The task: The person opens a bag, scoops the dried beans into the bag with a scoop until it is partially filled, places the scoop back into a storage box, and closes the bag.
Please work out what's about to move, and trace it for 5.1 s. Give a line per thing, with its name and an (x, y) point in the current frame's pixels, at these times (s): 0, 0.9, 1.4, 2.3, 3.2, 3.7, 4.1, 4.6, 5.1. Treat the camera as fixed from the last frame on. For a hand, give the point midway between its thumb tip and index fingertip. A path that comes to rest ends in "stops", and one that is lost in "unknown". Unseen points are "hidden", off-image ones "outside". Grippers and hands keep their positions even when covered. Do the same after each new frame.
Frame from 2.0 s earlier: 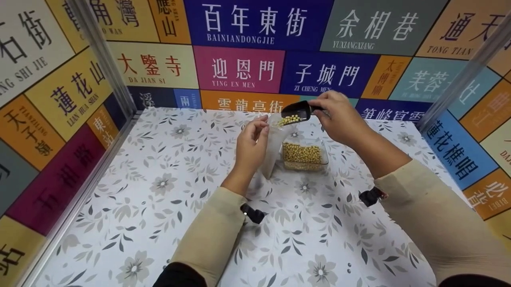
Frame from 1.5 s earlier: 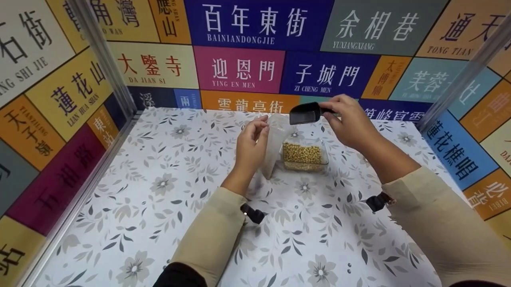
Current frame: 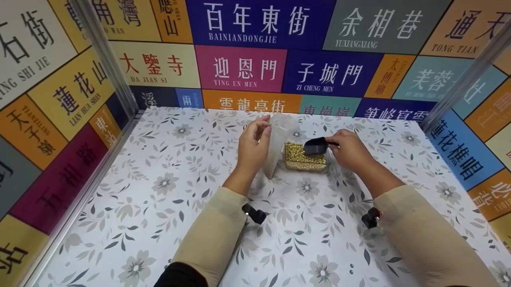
black plastic scoop: (317, 146) (311, 149) (306, 149) (304, 149) (315, 144) (321, 132) (323, 117) (305, 114) (304, 114)
right hand: (332, 139) (324, 142) (319, 143) (320, 142) (333, 141) (341, 129) (343, 114) (325, 108) (322, 106)

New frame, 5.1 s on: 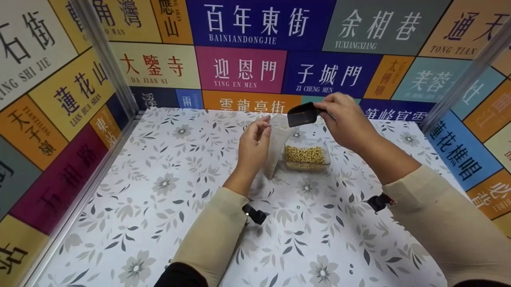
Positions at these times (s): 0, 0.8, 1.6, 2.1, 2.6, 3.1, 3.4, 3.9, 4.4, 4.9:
black plastic scoop: (303, 115) (324, 126) (318, 155) (316, 156) (313, 156) (308, 155) (306, 155) (304, 155) (303, 154) (311, 150)
right hand: (321, 107) (343, 121) (335, 147) (330, 148) (327, 149) (322, 149) (318, 151) (318, 150) (319, 148) (330, 145)

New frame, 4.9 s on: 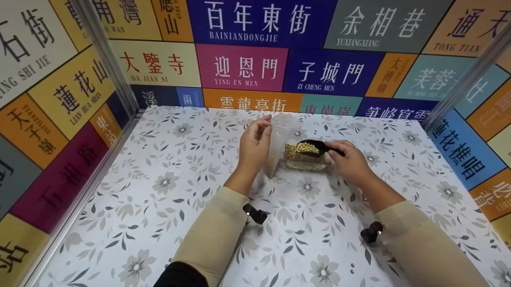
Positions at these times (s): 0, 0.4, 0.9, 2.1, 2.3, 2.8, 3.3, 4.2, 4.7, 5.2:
black plastic scoop: (312, 148) (317, 144) (325, 123) (309, 112) (318, 112) (323, 131) (319, 145) (312, 149) (306, 149) (303, 150)
right hand: (331, 143) (337, 141) (346, 119) (330, 106) (339, 107) (343, 126) (336, 137) (327, 141) (319, 142) (318, 142)

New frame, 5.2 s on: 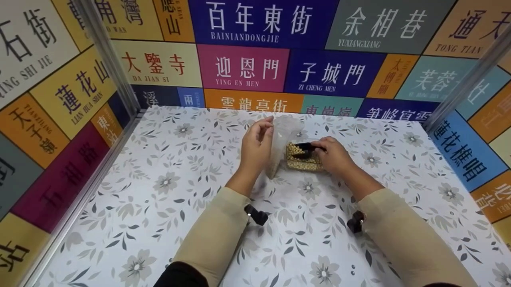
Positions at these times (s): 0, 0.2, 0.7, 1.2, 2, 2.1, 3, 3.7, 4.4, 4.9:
black plastic scoop: (303, 151) (303, 149) (303, 148) (313, 143) (325, 119) (326, 115) (308, 116) (323, 121) (321, 148) (320, 155)
right hand: (318, 143) (320, 142) (321, 142) (332, 140) (346, 117) (346, 114) (327, 109) (344, 116) (341, 141) (335, 148)

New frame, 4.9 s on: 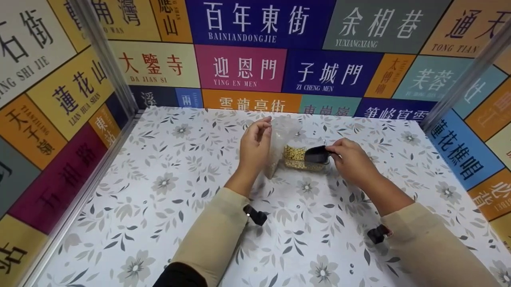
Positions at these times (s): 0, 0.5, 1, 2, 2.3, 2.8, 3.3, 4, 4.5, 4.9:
black plastic scoop: (318, 155) (317, 156) (311, 155) (302, 153) (301, 153) (306, 149) (317, 143) (317, 119) (308, 116) (309, 115)
right hand: (333, 148) (331, 147) (324, 148) (317, 148) (315, 148) (325, 143) (337, 138) (339, 113) (328, 110) (330, 109)

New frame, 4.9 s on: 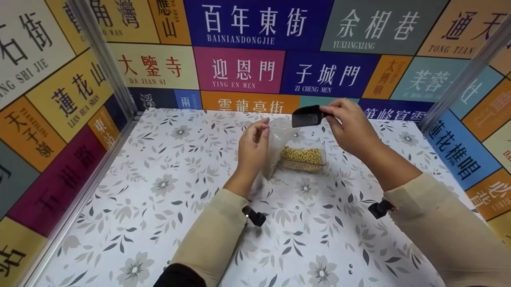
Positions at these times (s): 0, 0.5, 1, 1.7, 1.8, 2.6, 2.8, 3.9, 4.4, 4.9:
black plastic scoop: (307, 116) (320, 128) (317, 144) (314, 149) (314, 150) (305, 149) (304, 149) (299, 145) (309, 140) (315, 133)
right hand: (328, 110) (340, 122) (334, 137) (329, 141) (329, 142) (320, 141) (318, 141) (316, 140) (327, 138) (333, 129)

